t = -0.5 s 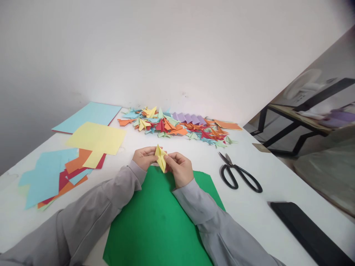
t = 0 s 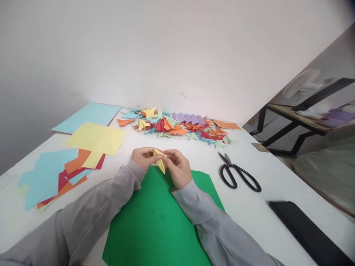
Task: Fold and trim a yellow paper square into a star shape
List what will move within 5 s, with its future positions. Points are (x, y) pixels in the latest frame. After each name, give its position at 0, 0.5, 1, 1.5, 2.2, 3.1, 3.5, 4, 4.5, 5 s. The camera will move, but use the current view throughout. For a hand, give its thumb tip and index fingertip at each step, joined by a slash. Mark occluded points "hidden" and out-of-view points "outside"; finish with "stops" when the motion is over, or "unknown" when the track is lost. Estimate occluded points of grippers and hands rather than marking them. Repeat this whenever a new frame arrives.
small folded yellow paper: (160, 159) (161, 155) (161, 156) (165, 154) (166, 154) (166, 155) (165, 154) (163, 158) (161, 158) (160, 160)
left hand: (163, 156)/(162, 152) (163, 157)/(163, 153) (163, 158)/(163, 153) (160, 155)/(163, 151) (157, 151)/(162, 148) (160, 154)/(162, 154) (155, 149)/(160, 149) (157, 153)/(157, 150) (155, 149)/(156, 149) (162, 155)/(158, 154)

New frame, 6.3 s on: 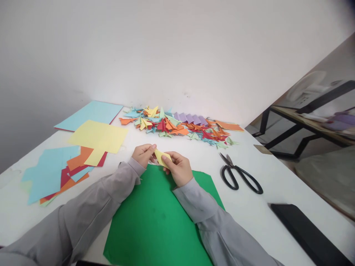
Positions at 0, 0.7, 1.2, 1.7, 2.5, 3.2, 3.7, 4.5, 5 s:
small folded yellow paper: (161, 157) (161, 160) (161, 161) (163, 157) (159, 158) (156, 152) (157, 154) stops
left hand: (158, 146)/(157, 154) (163, 154)/(162, 153) (164, 155)/(164, 155) (166, 162)/(169, 154) (163, 154)/(162, 151) (161, 151)/(157, 149) (164, 155)/(160, 154) (165, 154)/(163, 152) (158, 142)/(160, 152)
right hand: (162, 156)/(161, 155) (162, 156)/(159, 155) (163, 156)/(157, 156) (167, 153)/(163, 151) (159, 158)/(161, 165) (156, 160)/(159, 170) (157, 159)/(158, 168) (154, 162)/(157, 171) (158, 160)/(159, 167)

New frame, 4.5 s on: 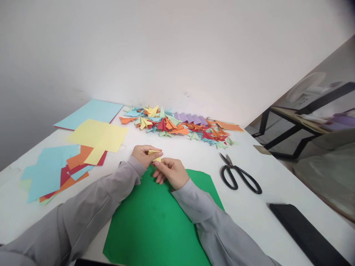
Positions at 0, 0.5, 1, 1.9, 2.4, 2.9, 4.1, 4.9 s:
small folded yellow paper: (156, 155) (158, 153) (157, 155) (156, 155) (155, 158) (156, 163) (159, 166) (156, 161)
left hand: (164, 153)/(162, 152) (157, 142)/(160, 151) (163, 151)/(159, 157) (165, 153)/(160, 158) (162, 146)/(159, 158) (167, 155)/(159, 161) (165, 151)/(157, 159) (161, 146)/(154, 156)
right hand: (154, 162)/(156, 170) (158, 159)/(158, 167) (152, 168)/(155, 167) (156, 161)/(154, 168) (155, 162)/(153, 171) (155, 161)/(154, 173) (158, 159)/(159, 176) (155, 162)/(160, 178)

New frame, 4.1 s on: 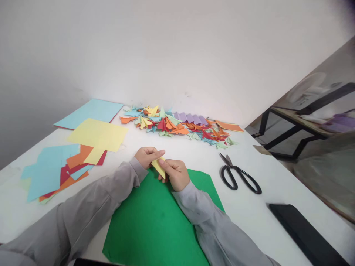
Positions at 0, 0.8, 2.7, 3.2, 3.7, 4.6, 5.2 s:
small folded yellow paper: (159, 166) (156, 161) (161, 168) (164, 166) (165, 167) (171, 165) (170, 160)
left hand: (165, 151)/(157, 159) (161, 145)/(153, 155) (167, 160)/(162, 165) (168, 162)/(163, 170) (167, 165)/(162, 169) (168, 163)/(162, 172) (166, 157)/(162, 171)
right hand: (158, 159)/(158, 176) (155, 162)/(160, 178) (165, 153)/(166, 169) (167, 152)/(167, 167) (165, 153)/(166, 166) (170, 152)/(174, 167) (167, 153)/(174, 172)

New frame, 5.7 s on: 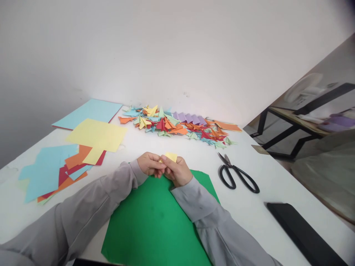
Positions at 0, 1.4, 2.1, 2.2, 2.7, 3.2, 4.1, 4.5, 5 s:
small folded yellow paper: (170, 158) (162, 165) (159, 153) (159, 153) (161, 156) (161, 160) (159, 162) (163, 158) (159, 156)
left hand: (168, 167)/(165, 170) (169, 165)/(166, 170) (161, 150)/(160, 147) (160, 151)/(160, 146) (161, 153)/(159, 148) (164, 154)/(161, 152) (165, 155)/(158, 157) (164, 157)/(163, 151) (161, 149)/(155, 150)
right hand: (163, 155)/(168, 173) (166, 152)/(165, 170) (164, 152)/(164, 156) (163, 153)/(163, 156) (164, 154)/(165, 149) (165, 155)/(165, 154) (161, 155)/(163, 158) (166, 151)/(165, 152) (164, 155)/(163, 154)

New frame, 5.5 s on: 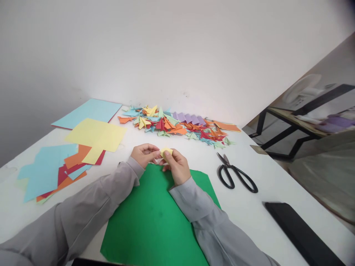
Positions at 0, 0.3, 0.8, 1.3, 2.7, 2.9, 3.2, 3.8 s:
small folded yellow paper: (166, 154) (165, 154) (161, 156) (160, 157) (160, 159) stops

